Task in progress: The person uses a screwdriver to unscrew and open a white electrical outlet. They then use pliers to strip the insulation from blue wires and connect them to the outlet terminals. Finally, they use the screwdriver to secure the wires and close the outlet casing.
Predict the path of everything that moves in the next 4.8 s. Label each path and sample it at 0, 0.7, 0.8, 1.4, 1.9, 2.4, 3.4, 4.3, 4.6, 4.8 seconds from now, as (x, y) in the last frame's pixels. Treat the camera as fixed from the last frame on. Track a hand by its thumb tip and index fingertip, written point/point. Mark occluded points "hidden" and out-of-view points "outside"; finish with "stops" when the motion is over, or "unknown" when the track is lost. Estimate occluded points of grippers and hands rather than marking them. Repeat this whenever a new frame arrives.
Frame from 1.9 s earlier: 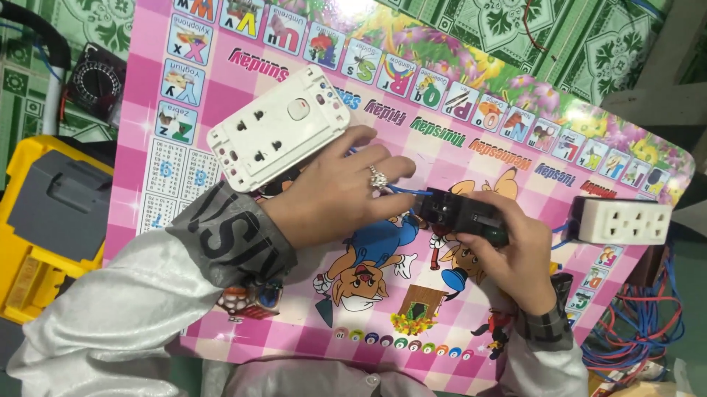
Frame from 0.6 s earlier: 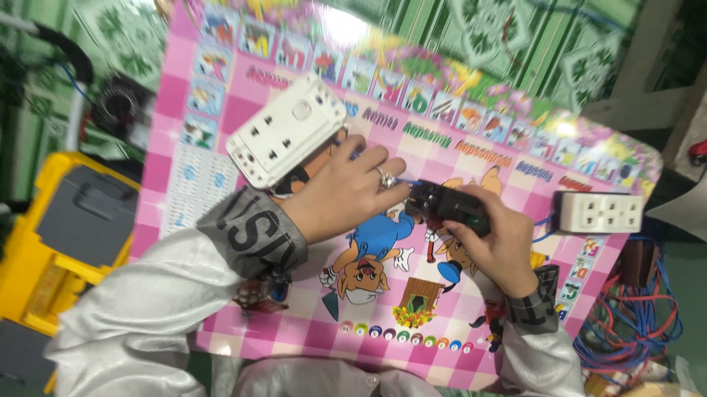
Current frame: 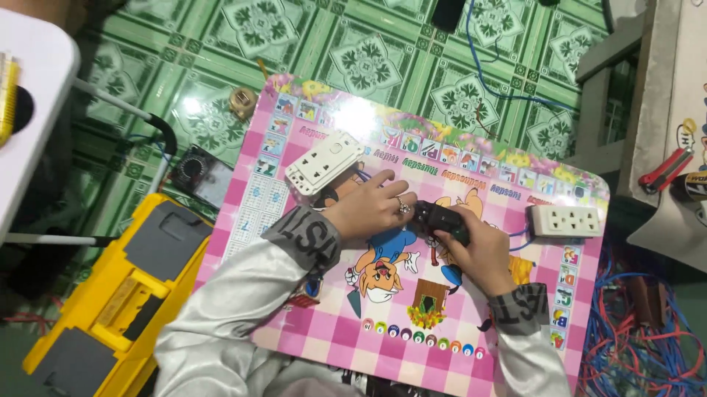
blue wires: (362, 174) (362, 177) (362, 177) (407, 206) (360, 175) (361, 179) hidden hidden (411, 207) (410, 207)
left hand: (412, 209)/(407, 211) (415, 225)/(410, 219) (414, 225)/(408, 220) (411, 218)/(404, 211) (412, 213)/(406, 215) (415, 210)/(403, 215) (410, 208)/(413, 212) (408, 210)/(408, 217) (408, 205)/(414, 210) (413, 212)/(412, 207)
right hand: (438, 233)/(450, 209) (436, 239)/(447, 213) (438, 239)/(447, 213) (440, 235)/(448, 210) (440, 233)/(449, 211) (441, 232)/(450, 211) (455, 234)/(460, 207) (447, 237)/(454, 211) (443, 238)/(449, 212) (440, 238)/(447, 212)

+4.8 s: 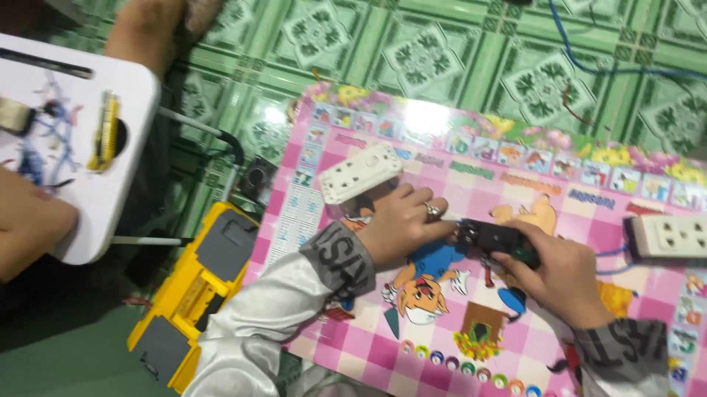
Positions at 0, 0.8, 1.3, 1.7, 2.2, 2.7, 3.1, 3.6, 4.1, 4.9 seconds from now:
black circuit breaker: (492, 239) (494, 245) (497, 244) (498, 245) (500, 242) (500, 242) (479, 235) (476, 235) stops
green-handled screwdriver: (519, 254) (525, 260) (528, 259) (528, 259) (529, 254) (529, 256) (552, 268) (483, 279) (472, 280) (486, 288)
blue wires: (452, 223) (448, 224) (396, 190) (395, 191) (396, 190) (394, 191) (390, 191) (392, 197) stops
left hand: (456, 228)/(455, 222) (450, 230)/(448, 229) (447, 228)/(450, 233) (448, 231)/(454, 236) (450, 235)/(451, 233) (450, 235)/(448, 235) (446, 233)/(451, 234) (446, 232)/(452, 234) (446, 231)/(449, 236) (448, 250)/(446, 246)
right hand: (497, 257)/(507, 226) (501, 259)/(510, 231) (504, 255)/(509, 226) (503, 253)/(510, 227) (507, 252)/(516, 225) (506, 253)/(515, 225) (510, 264)/(539, 238) (461, 254)/(473, 245) (461, 252)/(466, 247) (467, 268)/(480, 255)

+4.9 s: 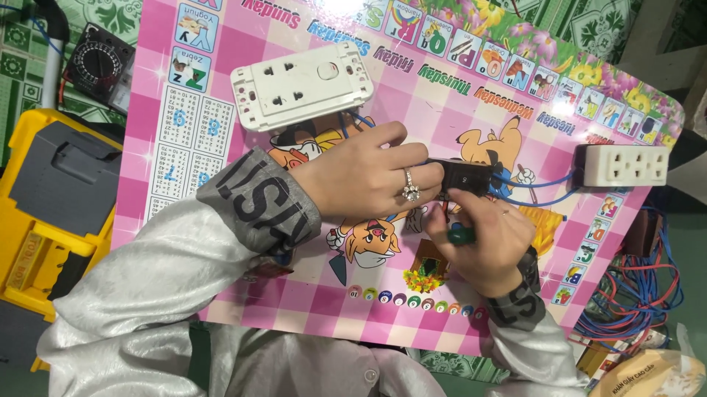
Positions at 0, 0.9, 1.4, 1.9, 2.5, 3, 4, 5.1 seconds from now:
green-handled screwdriver: (457, 229) (474, 225) (461, 236) (470, 229) (495, 186) (501, 186) (492, 188) (481, 189)
blue wires: (356, 121) (358, 125) (351, 124) (350, 125) (356, 114) (360, 98) (355, 105) (356, 113)
left hand: (435, 196)/(425, 187) (435, 199)/(417, 193) (434, 194)/(419, 185) (436, 200)/(417, 190) (424, 165)/(435, 171) (417, 140)/(418, 157) (425, 161)/(411, 169) (414, 163)/(418, 167)
right hand: (435, 206)/(454, 192) (441, 198)/(447, 197) (436, 203)/(449, 196) (441, 198)/(447, 197) (451, 187)/(480, 150) (455, 182)/(487, 150) (450, 180)/(481, 151) (444, 184)/(471, 155)

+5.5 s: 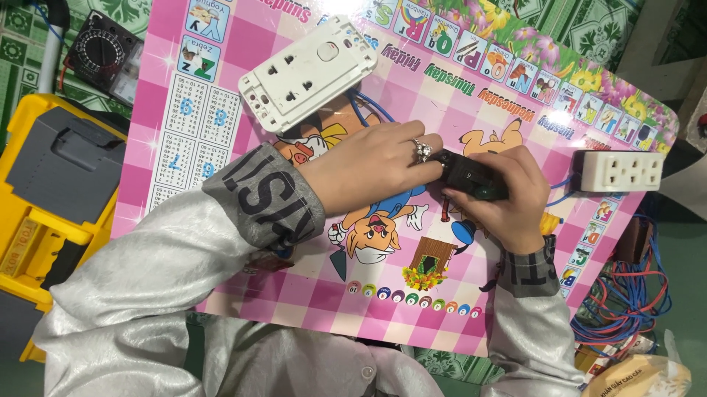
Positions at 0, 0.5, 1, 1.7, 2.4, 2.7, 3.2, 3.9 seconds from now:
white outlet plate with switch: (307, 74) (305, 73) (307, 78) (301, 89) (301, 91) (328, 69) (314, 99) (319, 113)
blue wires: (370, 108) (355, 95) (363, 105) (432, 148) (402, 152) (385, 154) stops
left hand: (425, 161)/(437, 167) (414, 140)/(415, 145) (413, 147)/(408, 156) (423, 146)/(419, 154) (416, 182)/(435, 153) (320, 131)/(349, 54) (291, 127)/(313, 85) (349, 80)/(353, 74)

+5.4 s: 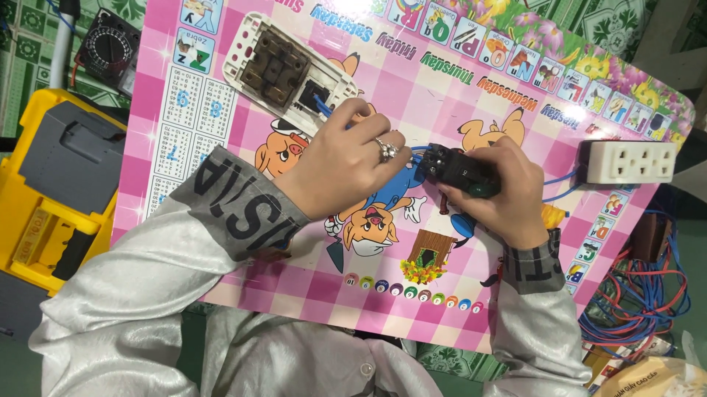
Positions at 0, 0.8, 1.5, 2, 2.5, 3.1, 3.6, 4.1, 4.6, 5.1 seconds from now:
white outlet plate with switch: (289, 75) (298, 72) (298, 80) (299, 83) stops
black circuit breaker: (456, 169) (454, 170) (466, 182) (476, 212) (494, 209) stops
green-handled screwdriver: (477, 186) (475, 186) (470, 182) (476, 191) (545, 186) (506, 152) (512, 126) (520, 147) (489, 151) (488, 152)
blue wires: (331, 111) (333, 113) (337, 126) (337, 144) (343, 133) (354, 139) (350, 140) (355, 139) stops
left hand: (391, 135)/(396, 152) (413, 152)/(409, 163) (410, 152)/(414, 159) (407, 152)/(409, 162) (411, 156)/(408, 160) (414, 158)/(412, 160) (419, 159)/(418, 162) stops
right hand: (442, 184)/(471, 158) (441, 183)/(461, 150) (433, 182)/(453, 144) (436, 191)/(460, 140) (558, 190)/(539, 169) (546, 140)/(508, 137) (509, 116)/(509, 119) (534, 136)/(513, 133) (474, 139)/(480, 142) (464, 137)/(478, 143)

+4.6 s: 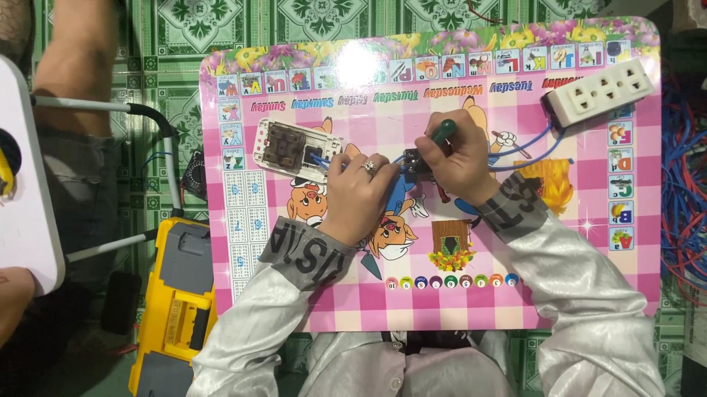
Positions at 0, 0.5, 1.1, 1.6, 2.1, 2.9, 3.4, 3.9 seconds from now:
green-handled screwdriver: (440, 136) (435, 137) (427, 142) (431, 140) (442, 151) (437, 149) (434, 150) (431, 154)
right hand: (422, 133)/(431, 133) (410, 134)/(426, 134) (431, 148)/(408, 136) (415, 149)/(425, 138) (411, 154)/(432, 118) (442, 152)/(416, 146) (408, 154)/(420, 149) (447, 158)/(427, 128)

